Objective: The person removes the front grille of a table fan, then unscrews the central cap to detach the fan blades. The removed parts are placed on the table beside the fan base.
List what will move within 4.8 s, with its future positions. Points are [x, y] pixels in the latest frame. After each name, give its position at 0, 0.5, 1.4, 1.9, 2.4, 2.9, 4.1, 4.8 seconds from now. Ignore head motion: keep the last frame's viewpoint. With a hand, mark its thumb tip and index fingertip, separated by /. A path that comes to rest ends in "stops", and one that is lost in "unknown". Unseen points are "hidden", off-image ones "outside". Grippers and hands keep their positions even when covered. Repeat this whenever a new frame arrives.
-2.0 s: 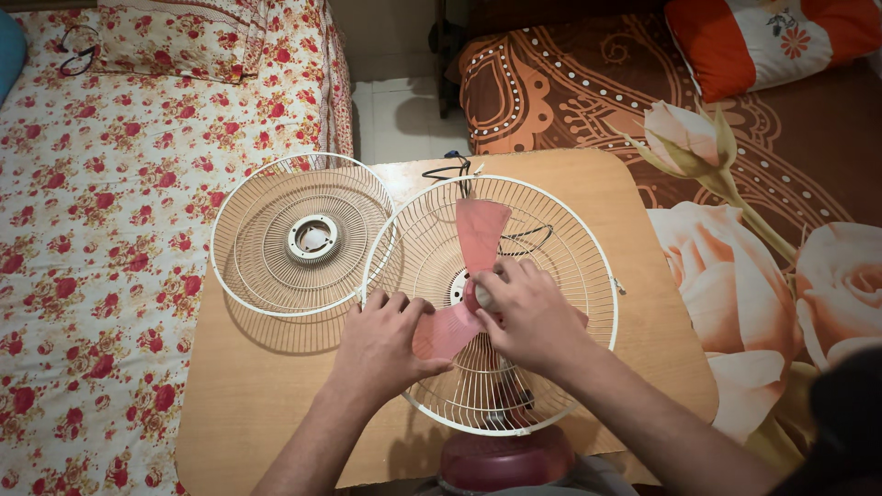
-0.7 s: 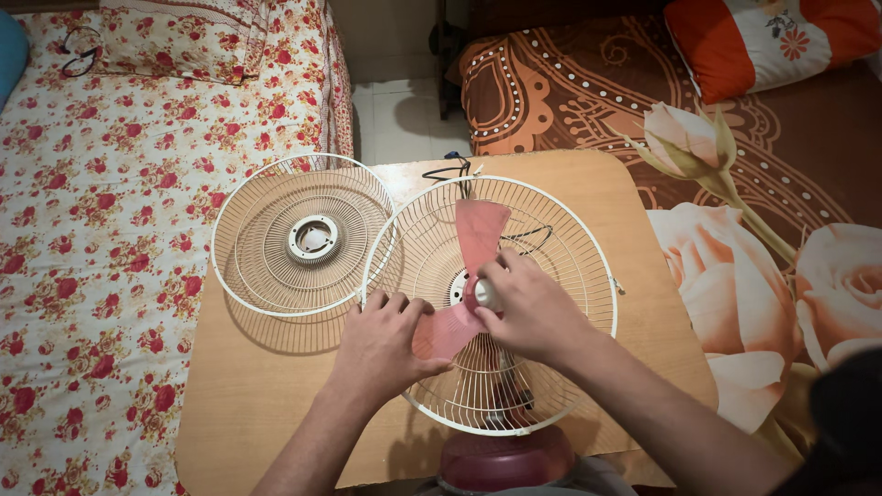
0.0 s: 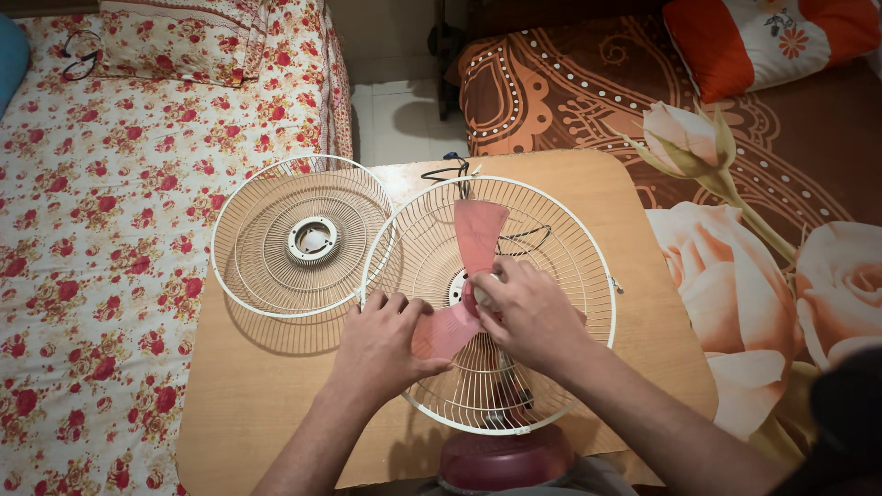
right hand: [479, 314]/[479, 281] [481, 314]/[501, 282] [469, 306]/[478, 285] [475, 311]/[492, 278] [476, 316]/[491, 276] [469, 301]/[517, 288] [473, 314]/[504, 280] [481, 319]/[516, 290]

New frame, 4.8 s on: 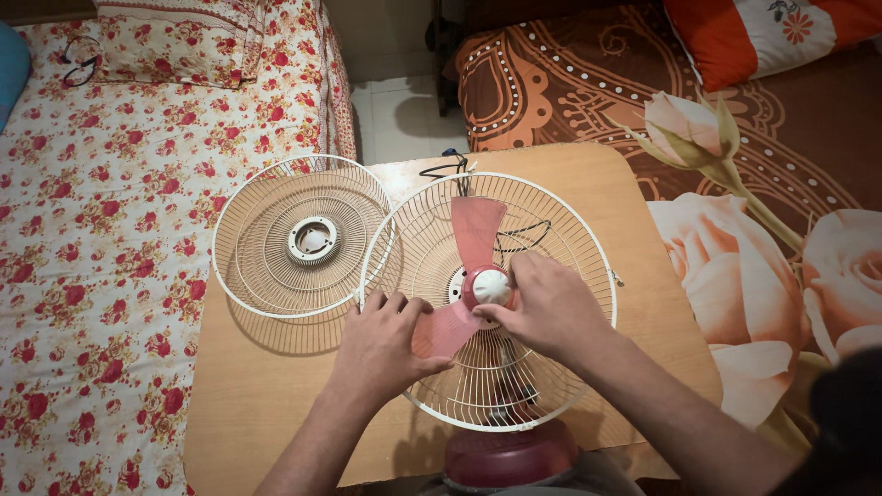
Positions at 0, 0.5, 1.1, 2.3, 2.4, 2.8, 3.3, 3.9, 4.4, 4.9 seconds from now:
right hand: [483, 316]/[518, 286] [484, 320]/[482, 277] [475, 294]/[511, 286] [471, 305]/[495, 261] [475, 310]/[495, 264] [498, 323]/[467, 282] [475, 308]/[495, 275] [485, 289]/[516, 270] [498, 323]/[481, 287] [473, 304]/[495, 278]

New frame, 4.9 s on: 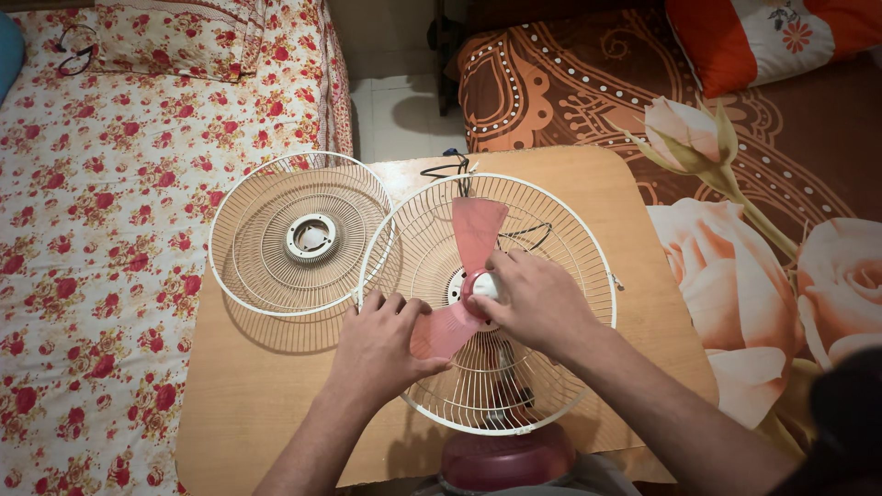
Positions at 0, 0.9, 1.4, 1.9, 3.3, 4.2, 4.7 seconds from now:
white round fan blade cap: [488, 288] [492, 289] [489, 293] [490, 291] [511, 270] [640, 291] [629, 296]
right hand: [472, 303]/[494, 277] [485, 285]/[512, 260] [484, 326]/[482, 274] [479, 317]/[511, 285] [516, 277]/[520, 270] [652, 294]/[640, 295] [638, 297]/[635, 304]

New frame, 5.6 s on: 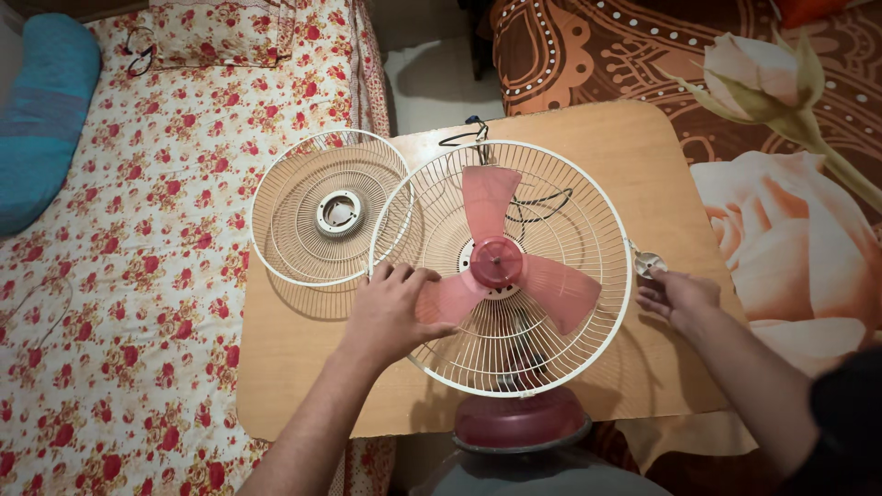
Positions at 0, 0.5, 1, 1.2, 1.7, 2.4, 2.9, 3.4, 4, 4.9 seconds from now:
white round fan blade cap: [650, 266] [656, 265] [668, 273] stops
pink three-blade fan propeller: [496, 262] [497, 265] [499, 266] [499, 266] [499, 266] [498, 268] [497, 268] [497, 267] [497, 266] [520, 241]
left hand: [453, 334]/[430, 279] [454, 336]/[431, 280] [457, 337]/[432, 282] [457, 336]/[433, 283] [455, 338]/[433, 284] [457, 343]/[435, 287] [458, 343]/[436, 284] [463, 336]/[433, 285] [464, 327]/[429, 287] [420, 275]/[406, 245]
right hand: [656, 270]/[654, 276] [666, 267]/[666, 271] [696, 239]/[695, 242] [599, 251]/[605, 229] [499, 313]/[523, 234] [499, 304]/[515, 244] [496, 305]/[512, 246] [499, 301]/[512, 243] [498, 302]/[513, 242] [515, 280]/[540, 213]

